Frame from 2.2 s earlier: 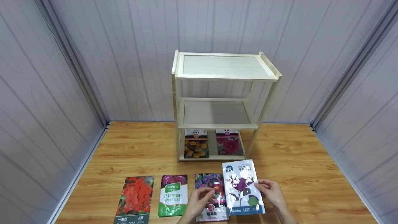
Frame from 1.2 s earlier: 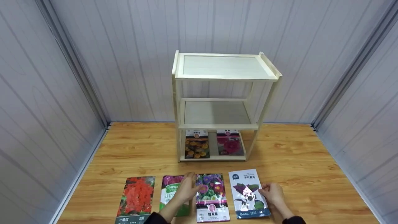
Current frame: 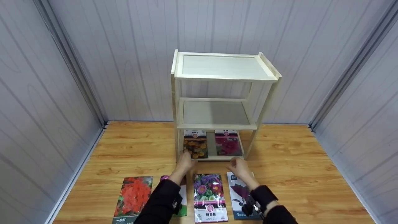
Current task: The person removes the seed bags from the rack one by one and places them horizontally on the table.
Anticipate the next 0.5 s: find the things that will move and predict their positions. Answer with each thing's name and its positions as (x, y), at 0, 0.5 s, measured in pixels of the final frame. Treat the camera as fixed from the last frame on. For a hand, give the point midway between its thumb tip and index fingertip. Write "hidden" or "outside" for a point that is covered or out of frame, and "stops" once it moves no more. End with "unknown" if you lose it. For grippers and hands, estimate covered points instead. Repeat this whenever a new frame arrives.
right hand: (227, 163) (213, 150)

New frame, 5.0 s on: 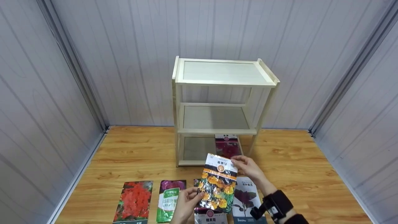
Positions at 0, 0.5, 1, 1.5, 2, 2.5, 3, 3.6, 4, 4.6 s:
orange marigold seed bag: (218, 182) (219, 186) (218, 190) (223, 185) (224, 179) (221, 180) (222, 185) (225, 194) (231, 195) (266, 189)
left hand: (203, 190) (203, 191) (198, 184) (204, 186) (210, 194) (198, 182) (199, 179) (203, 180) (207, 178) (198, 180)
right hand: (230, 159) (227, 166) (235, 180) (244, 184) (244, 183) (234, 190) (239, 184) (237, 191) (243, 194) (277, 191)

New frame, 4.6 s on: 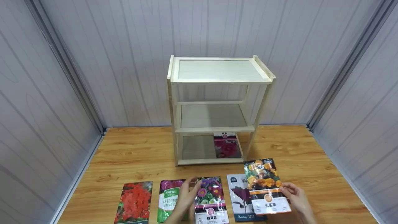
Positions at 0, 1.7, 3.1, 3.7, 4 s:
orange marigold seed bag: (266, 185) (281, 196) stops
left hand: (197, 178) (202, 159) (215, 151) (217, 152) unknown
right hand: (277, 187) (288, 187) (229, 146) (228, 143) unknown

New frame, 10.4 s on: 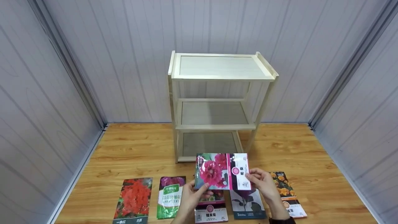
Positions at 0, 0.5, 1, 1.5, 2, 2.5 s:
pink hollyhock seed bag: (223, 172) (220, 171) (218, 173) (222, 181) (221, 187) hidden
left hand: (206, 180) (198, 172) (194, 167) (200, 171) (199, 171) unknown
right hand: (243, 174) (238, 181) (236, 180) (236, 169) (233, 179) unknown

